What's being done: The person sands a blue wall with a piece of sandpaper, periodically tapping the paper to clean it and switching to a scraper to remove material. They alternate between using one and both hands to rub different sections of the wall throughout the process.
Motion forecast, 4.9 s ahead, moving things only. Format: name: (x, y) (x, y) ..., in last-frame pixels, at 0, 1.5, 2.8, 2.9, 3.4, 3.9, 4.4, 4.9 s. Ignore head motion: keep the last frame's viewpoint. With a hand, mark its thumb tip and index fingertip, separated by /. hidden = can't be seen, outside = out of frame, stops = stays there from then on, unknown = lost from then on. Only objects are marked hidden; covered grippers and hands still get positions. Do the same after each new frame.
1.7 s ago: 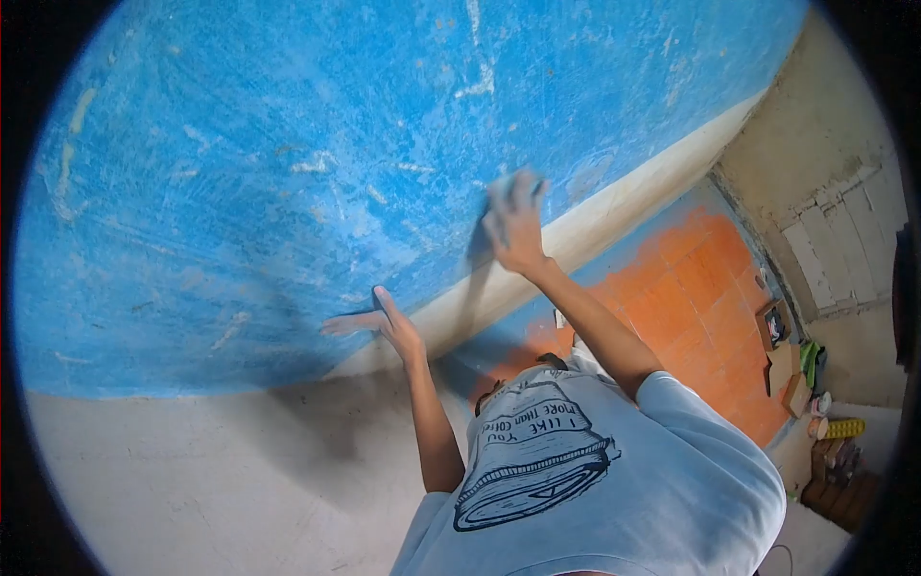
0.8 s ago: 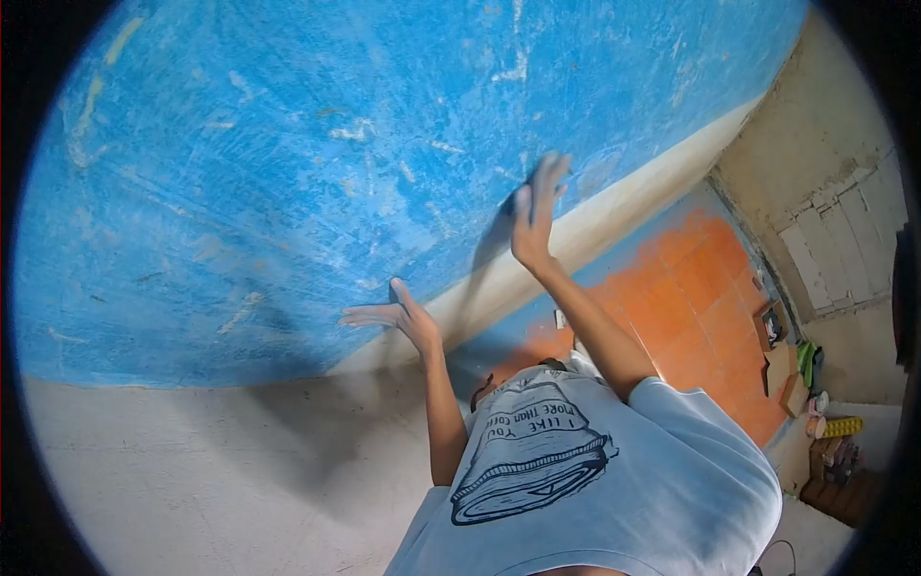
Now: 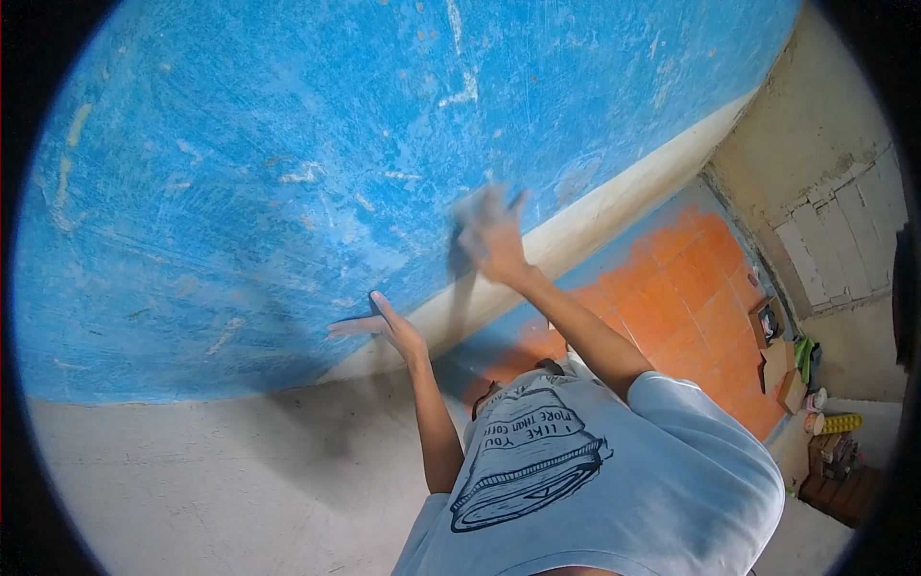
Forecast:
folded sandpaper sheet: (475, 210) (428, 253) (511, 213) (430, 263) (442, 264) (424, 277) (374, 301) (365, 324)
left hand: (374, 293)/(331, 327) (384, 307)/(337, 326) (327, 342)/(286, 354) (327, 345)/(286, 354) (318, 364)/(273, 364) (322, 366)/(276, 365) stops
right hand: (468, 217)/(483, 178) (440, 256)/(439, 211) (464, 230)/(486, 196) (426, 276)/(433, 236) (394, 294)/(400, 262) (396, 309)/(405, 272) (379, 316)/(376, 282) (384, 324)/(369, 289)

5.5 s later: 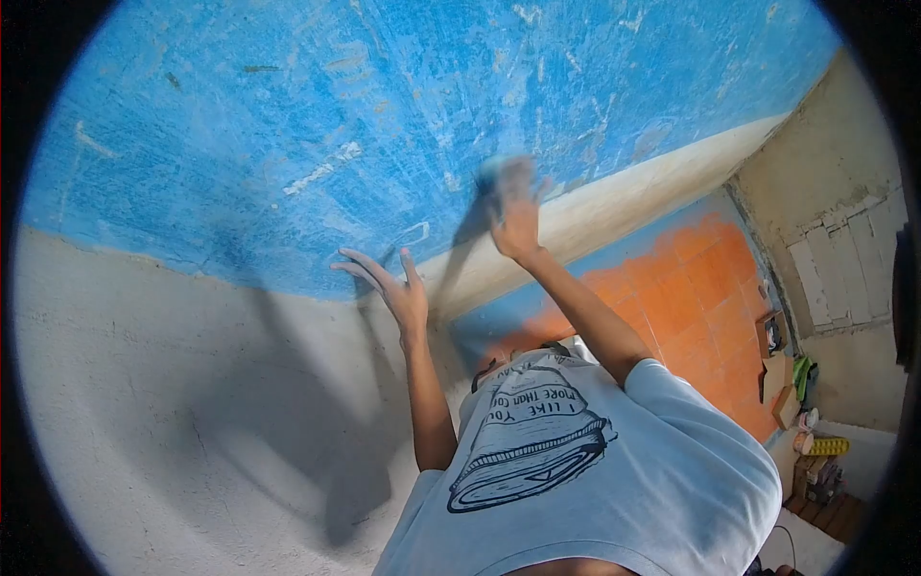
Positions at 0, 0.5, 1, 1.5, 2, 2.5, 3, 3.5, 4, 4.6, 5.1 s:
folded sandpaper sheet: (504, 176) (478, 203) (484, 198) (498, 190) (492, 197) (469, 208) (509, 186) (538, 174) (514, 182) (563, 151) (636, 141)
left hand: (405, 249)/(343, 251) (414, 244)/(351, 249) (417, 242)/(353, 250) (423, 249)/(354, 250) (420, 248)/(356, 249) (416, 240)/(360, 250) (409, 245)/(363, 251) (399, 256)/(359, 256) (402, 246)/(358, 254) (407, 235)/(361, 252) (465, 214)/(414, 229)
right hand: (485, 214)/(494, 175) (475, 219)/(489, 183) (493, 223)/(488, 183) (479, 224)/(485, 184) (493, 226)/(499, 189) (492, 226)/(479, 192) (494, 206)/(507, 171) (503, 208)/(512, 166) (518, 207)/(510, 175) (560, 164)/(580, 132) (604, 146)/(624, 129)

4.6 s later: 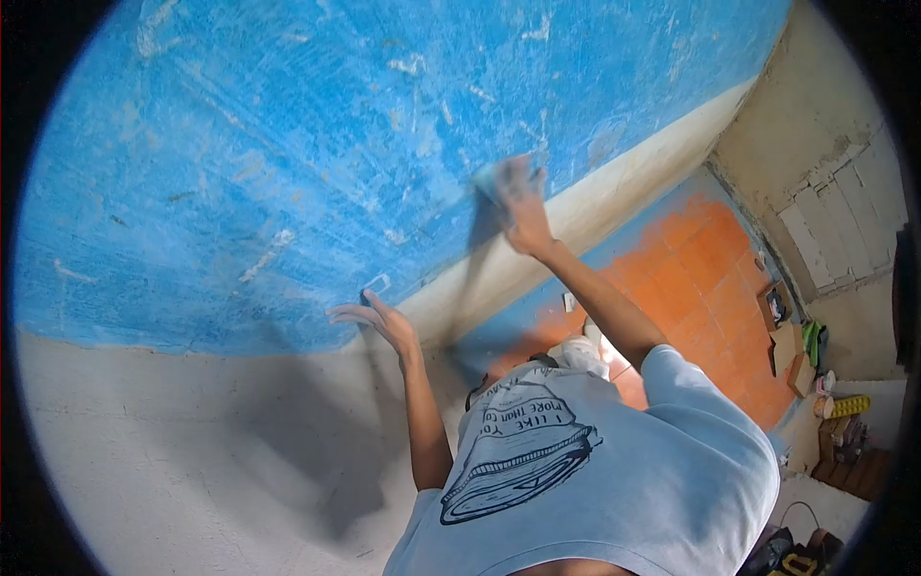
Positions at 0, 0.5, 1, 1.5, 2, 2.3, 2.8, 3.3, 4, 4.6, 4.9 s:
folded sandpaper sheet: (502, 181) (584, 150) (582, 142) (645, 130) (602, 153) (567, 218) (623, 239) (590, 243) (498, 218) (522, 186) (469, 197)
left hand: (365, 291)/(330, 310) (416, 262)/(373, 283) (488, 214)/(438, 231) (533, 200)/(488, 215) (522, 219)/(490, 227) (552, 219)/(549, 202) (597, 239)/(598, 234) (571, 235)/(578, 232) (498, 203)/(481, 215) (528, 174)/(500, 190) (490, 174)/(458, 187)
right hand: (502, 194)/(517, 157) (550, 163)/(571, 140) (577, 148)/(596, 124) (638, 126)/(643, 135) (615, 142)/(594, 153) (574, 204)/(566, 222) (631, 226)/(641, 221) (632, 191)/(624, 180) (636, 131)/(632, 125) (630, 127)/(613, 124) (628, 141)/(612, 135)

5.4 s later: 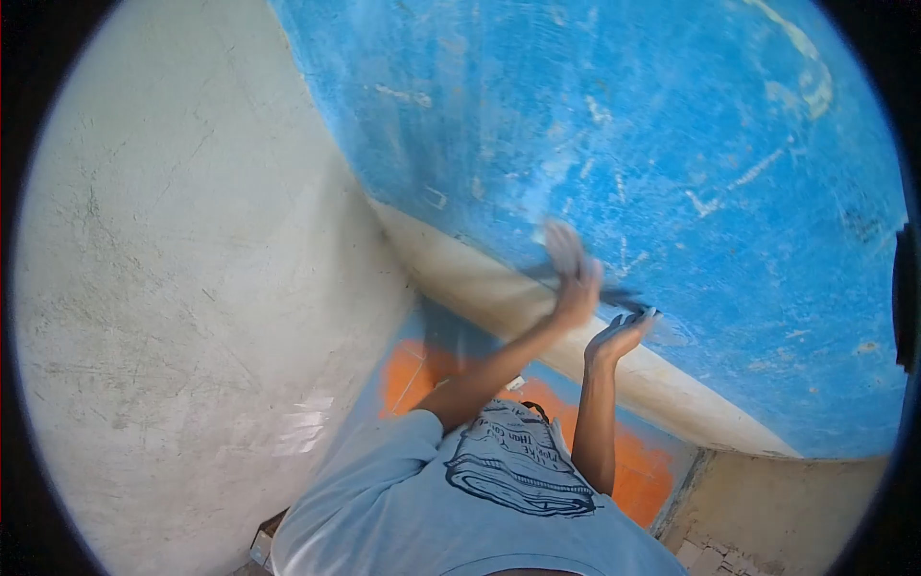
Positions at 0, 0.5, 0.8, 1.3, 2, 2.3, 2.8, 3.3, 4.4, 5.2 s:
folded sandpaper sheet: (558, 240) (520, 225) (384, 169) (372, 151) (514, 217) (440, 177) (477, 191) (530, 213) (626, 284) (567, 243)
left hand: (581, 248)/(549, 218) (540, 228)/(508, 201) (407, 160)/(387, 162) (403, 147)/(383, 147) (542, 227)/(513, 197) (478, 169)/(437, 160) (515, 194)/(478, 178) (535, 234)/(529, 206) (647, 287)/(612, 259) (602, 235)/(559, 223)
right hand: (649, 312)/(658, 314) (636, 300)/(651, 304) (618, 289)/(641, 297) (618, 301)/(634, 297) (655, 318)/(672, 329) (673, 335)/(685, 342) (694, 346)/(695, 343) (715, 359)/(714, 350) (728, 358)/(726, 338) (723, 363)/(724, 349)

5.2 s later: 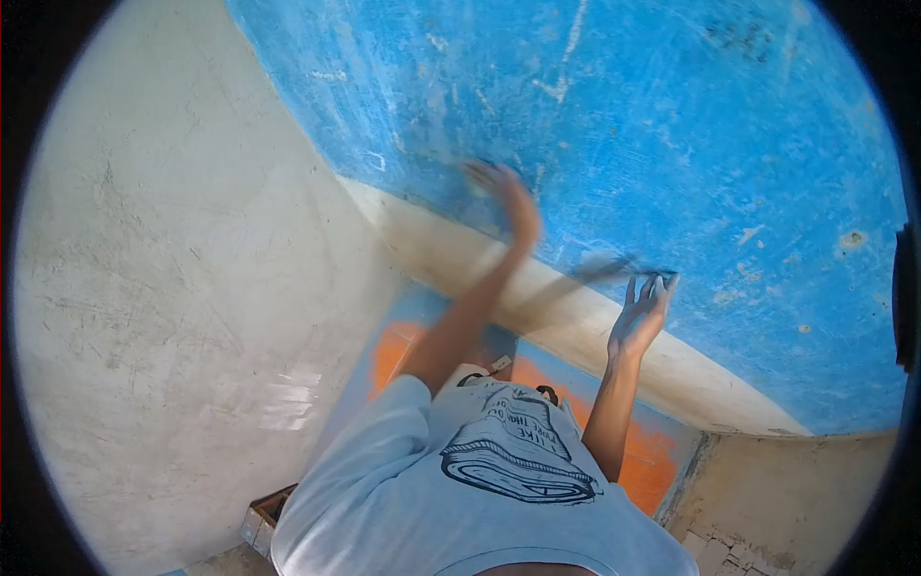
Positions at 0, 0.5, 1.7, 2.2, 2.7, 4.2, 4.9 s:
folded sandpaper sheet: (482, 179) (494, 188) (407, 158) (413, 159) (402, 161) (395, 153) (453, 180)
left hand: (513, 167)/(475, 163) (522, 178)/(485, 173) (429, 140)/(400, 147) (441, 151)/(427, 147) (415, 140)/(397, 150) (415, 138)/(391, 140) (477, 177)/(450, 165)
right hand: (663, 281)/(673, 275) (628, 259)/(650, 263) (614, 255)/(631, 253) (628, 266)/(627, 260) (621, 262)/(625, 254) (617, 269)/(617, 261) (614, 238)/(602, 230)

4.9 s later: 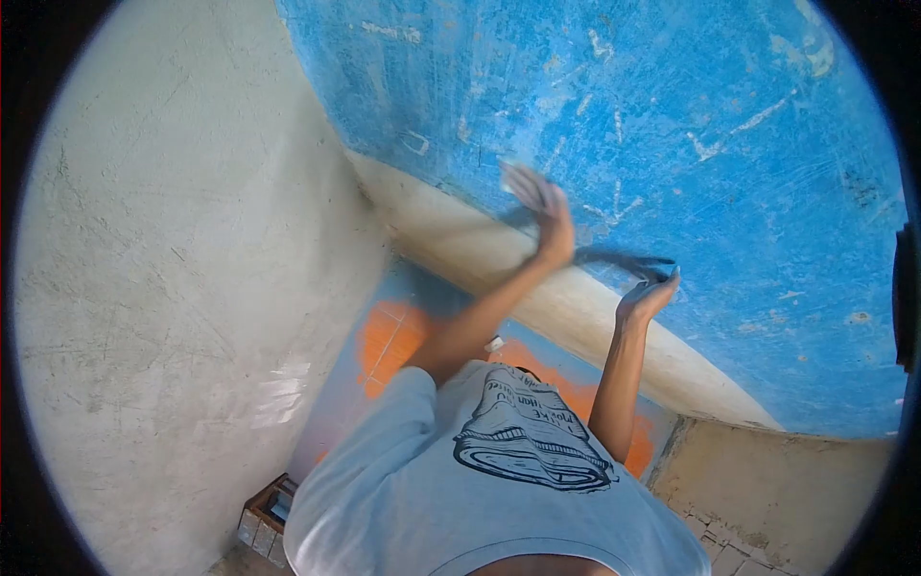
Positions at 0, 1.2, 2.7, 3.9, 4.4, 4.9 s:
folded sandpaper sheet: (522, 184) (461, 138) (545, 193) (653, 301) (675, 319) hidden
left hand: (553, 187)/(518, 165) (488, 121)/(453, 122) (570, 189)/(533, 175) (664, 282)/(645, 267) (692, 325)/(667, 304) unknown
right hand: (675, 270)/(662, 258) (678, 288)/(668, 276) (715, 338)/(706, 325) (746, 373)/(736, 354) stops

